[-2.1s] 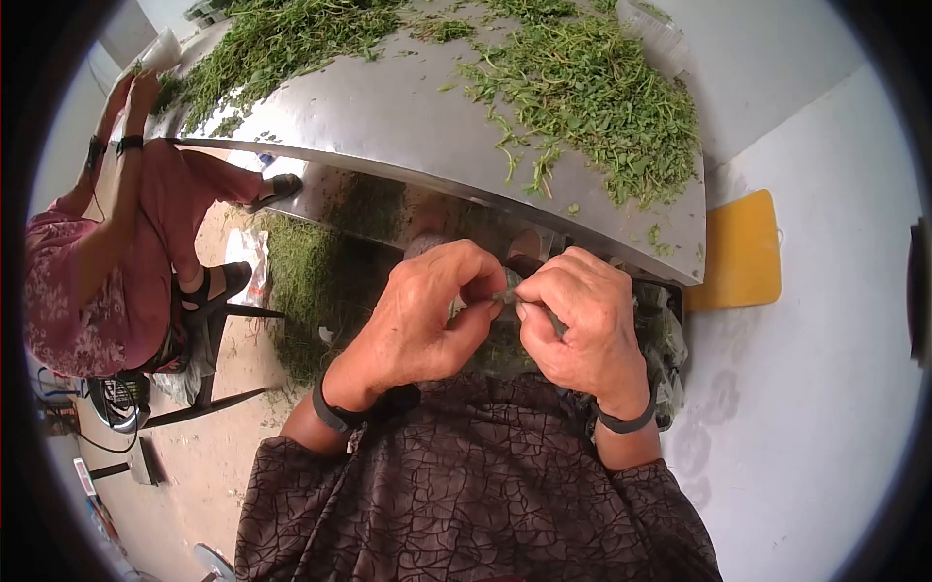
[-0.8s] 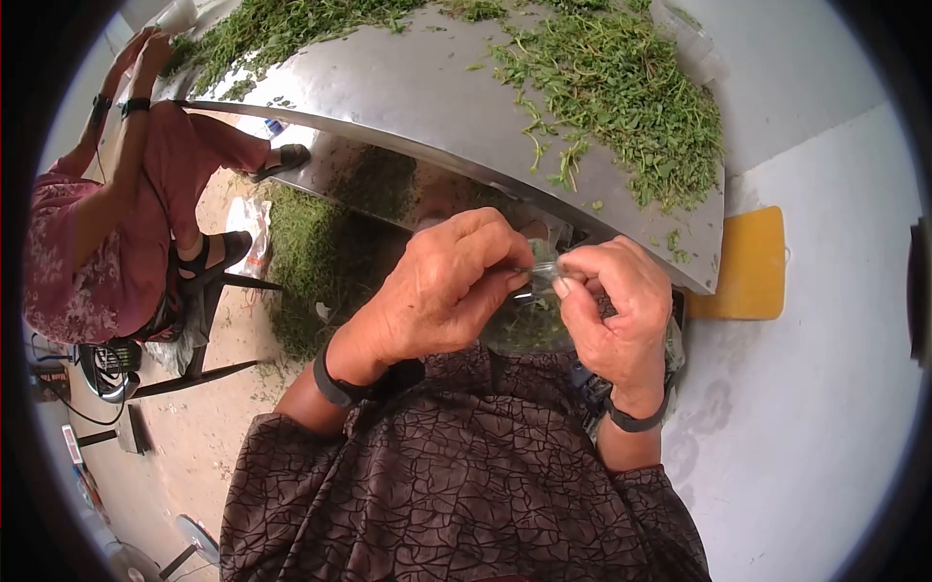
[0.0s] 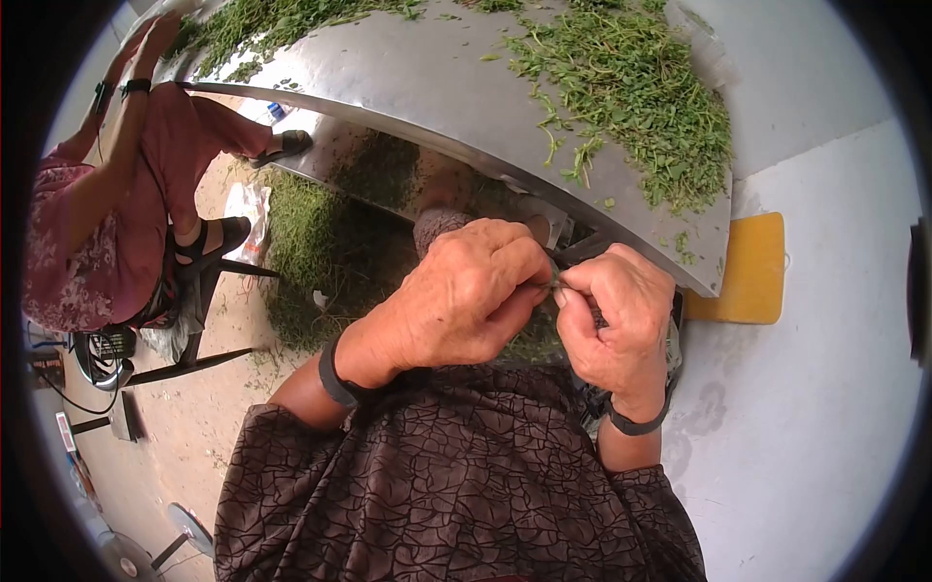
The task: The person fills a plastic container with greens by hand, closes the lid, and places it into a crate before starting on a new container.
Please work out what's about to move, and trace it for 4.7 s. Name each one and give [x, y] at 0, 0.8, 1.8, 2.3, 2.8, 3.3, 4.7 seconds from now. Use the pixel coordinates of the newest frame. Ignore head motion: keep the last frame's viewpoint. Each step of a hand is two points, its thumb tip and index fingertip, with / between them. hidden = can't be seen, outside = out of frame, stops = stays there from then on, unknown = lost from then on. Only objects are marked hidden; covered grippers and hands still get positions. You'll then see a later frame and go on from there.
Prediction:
clear plastic clamshell container: [542, 313] [538, 313] [546, 299] [575, 237] [608, 184] [608, 167] [610, 164]
left hand: [523, 293]/[537, 280] [522, 297]/[520, 280] [503, 285]/[504, 269] [498, 171]/[487, 168] [516, 69]/[539, 90] [542, 100]/[547, 106] [534, 70]/[545, 105]
right hand: [572, 292]/[580, 288] [559, 297]/[573, 299] [567, 285]/[581, 263] [654, 283]/[632, 211] [676, 198]/[659, 177] [682, 172]/[658, 172] [684, 177]/[660, 171]

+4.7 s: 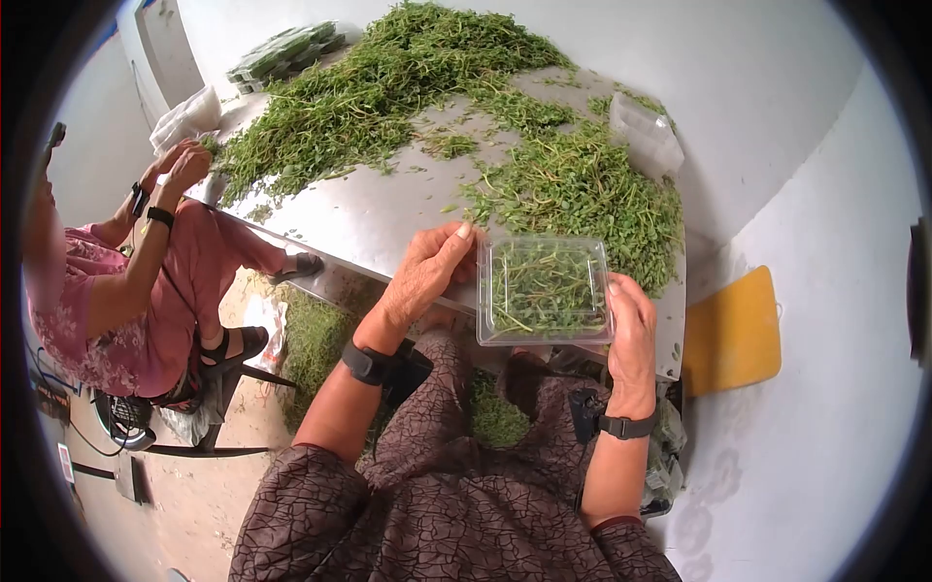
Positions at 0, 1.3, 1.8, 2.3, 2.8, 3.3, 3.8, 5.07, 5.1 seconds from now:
clear plastic clamshell container: [543, 291] [545, 287] [539, 283] [541, 282] [541, 277] [526, 278] [537, 282] [528, 295] [526, 295]
left hand: [469, 226]/[488, 249] [487, 265]/[492, 239] [498, 279]/[496, 236] [477, 268]/[484, 212] [493, 267]/[490, 226] [477, 257]/[478, 236] [430, 245]/[422, 203] [424, 221]/[432, 213] [422, 218]/[431, 212]
right hand: [612, 286]/[594, 284] [591, 316]/[605, 266] [590, 318]/[599, 263] [596, 300]/[602, 260] [604, 298]/[606, 260] [595, 290]/[583, 278] [598, 301]/[593, 295] [586, 309]/[591, 314] [586, 308]/[588, 307]

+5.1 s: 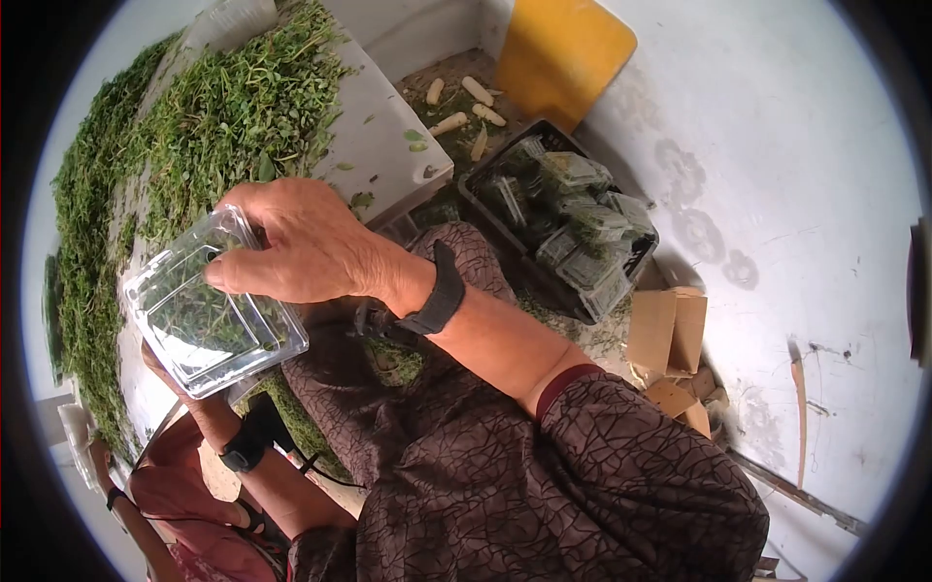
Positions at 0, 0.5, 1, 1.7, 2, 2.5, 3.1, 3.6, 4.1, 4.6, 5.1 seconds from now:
clear plastic clamshell container: [216, 303] [324, 148] [558, 185] [551, 205] [537, 210] [531, 209] hidden hidden hidden hidden hidden
left hand: [153, 327]/[159, 307] [163, 289]/[164, 278] [165, 295]/[163, 278] [168, 291]/[167, 283] [166, 292]/[167, 283] [168, 292]/[170, 283] [167, 304]/[167, 299] [122, 341]/[121, 336] [147, 337]/[145, 333] stops
right hand: [224, 271]/[249, 247] [445, 125]/[422, 122] [592, 190]/[590, 194] [559, 214]/[584, 210] [548, 220]/[572, 216] [554, 226]/[566, 226] [534, 118]/[532, 113] outside [202, 21]/[189, 13] [214, 24]/[211, 21] [222, 15]/[221, 17]

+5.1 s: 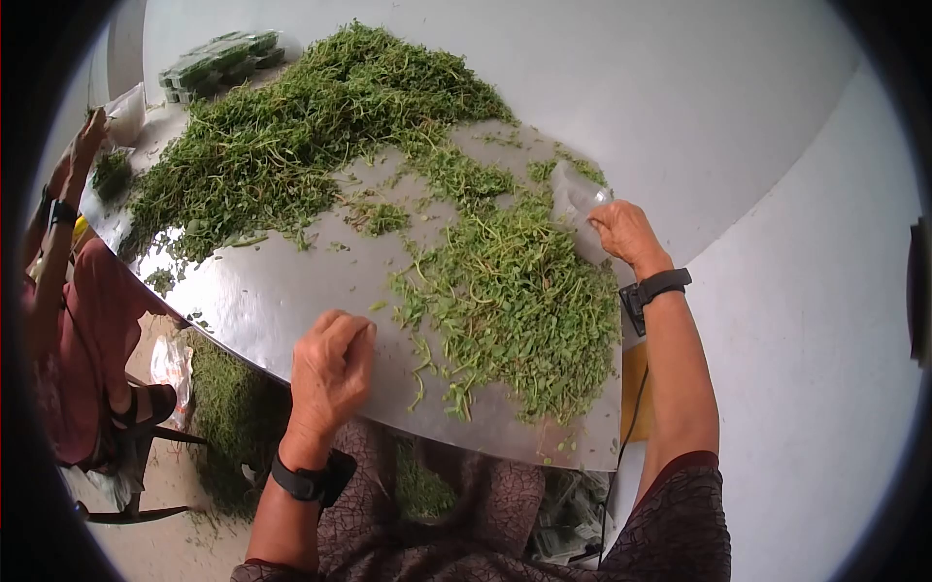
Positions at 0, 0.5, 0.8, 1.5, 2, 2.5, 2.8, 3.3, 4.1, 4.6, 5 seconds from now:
clear plastic clamshell container: [582, 207] [580, 208] [579, 209] [582, 209] [572, 150] [394, 272] [362, 284] [347, 265] [342, 263] [325, 250] [330, 256]
left hand: [364, 333]/[364, 331] [363, 333]/[362, 331] [363, 333]/[361, 330] [361, 330]/[360, 329] [363, 327]/[359, 331] [342, 331]/[306, 272] [356, 343]/[375, 305] [349, 315]/[362, 301] [349, 325]/[358, 288] [307, 328]/[331, 276] [322, 327]/[343, 292]
right hand: [596, 223]/[591, 220] [604, 226]/[594, 224] [601, 226]/[597, 220] [606, 224]/[614, 217] [597, 209]/[614, 200] [465, 327]/[471, 321] [452, 342]/[449, 327] [510, 428]/[521, 380] [529, 445]/[533, 417] [545, 430]/[543, 418] [543, 430]/[537, 410]

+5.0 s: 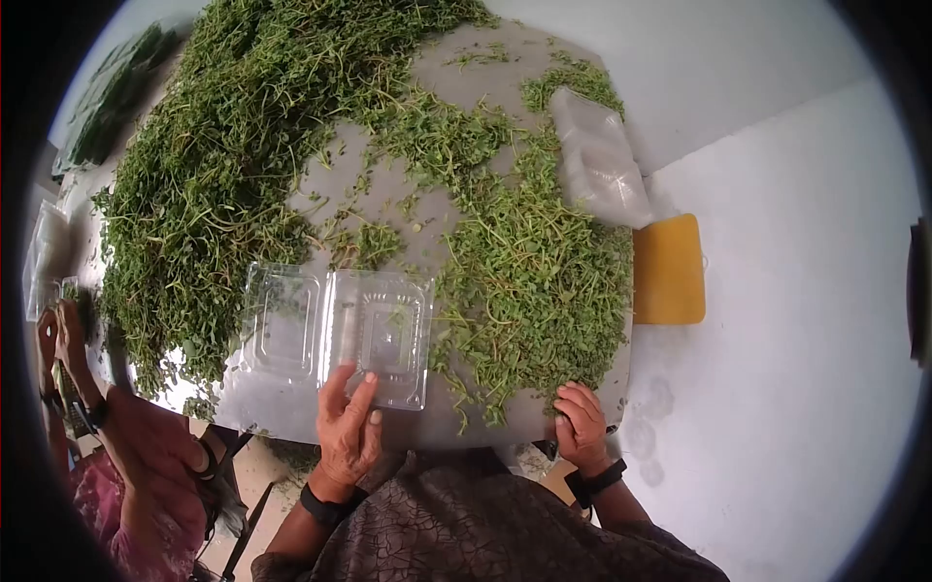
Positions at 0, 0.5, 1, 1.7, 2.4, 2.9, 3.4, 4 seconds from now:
small green sprig: hidden hidden hidden hidden hidden [551, 282] [580, 297] [677, 295]
right hand: [563, 415]/[558, 403] [564, 414]/[559, 403] [562, 410]/[561, 400] [551, 297]/[560, 281] [542, 294]/[553, 286] [545, 291]/[551, 283] [579, 309]/[584, 301] [682, 298]/[680, 297]

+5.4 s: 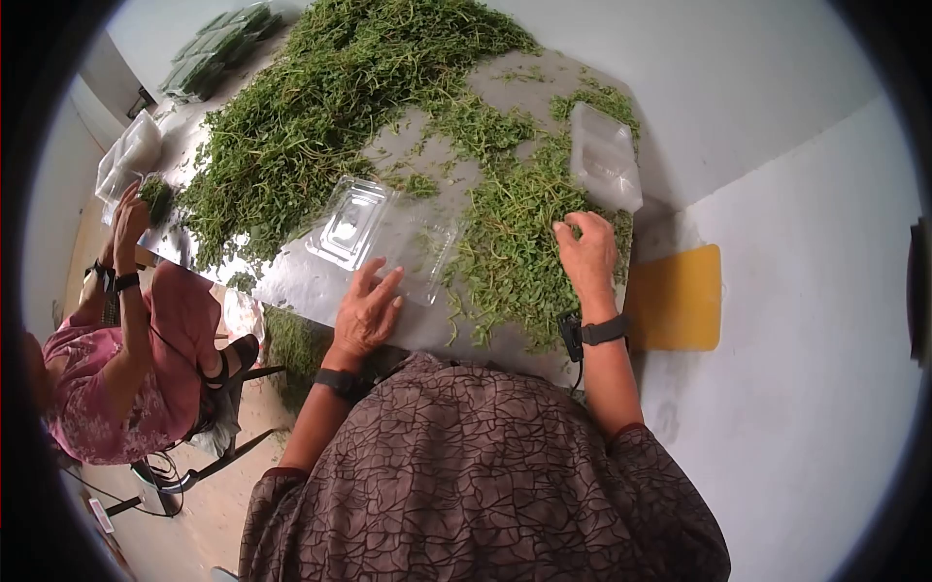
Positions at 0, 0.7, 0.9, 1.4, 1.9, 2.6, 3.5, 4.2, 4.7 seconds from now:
clear plastic clamshell container: [382, 237] [384, 238] [376, 242] [378, 245] [391, 237] [388, 242] [381, 240] [389, 233] [403, 223]
small bunch of greens: [569, 228] [548, 199] [440, 241] [416, 251] stops
small bunch of greens: hidden hidden hidden hidden hidden [555, 199] [427, 253] stops
left hand: [397, 300]/[399, 270] [402, 306]/[402, 273] [401, 307]/[403, 274] [398, 307]/[398, 275] [395, 304]/[400, 281] [392, 303]/[400, 282] [392, 306]/[398, 280] [427, 314]/[433, 286] [412, 307]/[425, 276]
right hand: [555, 227]/[568, 221] [545, 202]/[542, 206] [457, 240]/[462, 234] [483, 297]/[484, 296] [489, 302]/[489, 301] [545, 206]/[556, 201] [472, 261]/[478, 267] [492, 312]/[492, 312] [556, 258]/[563, 259]

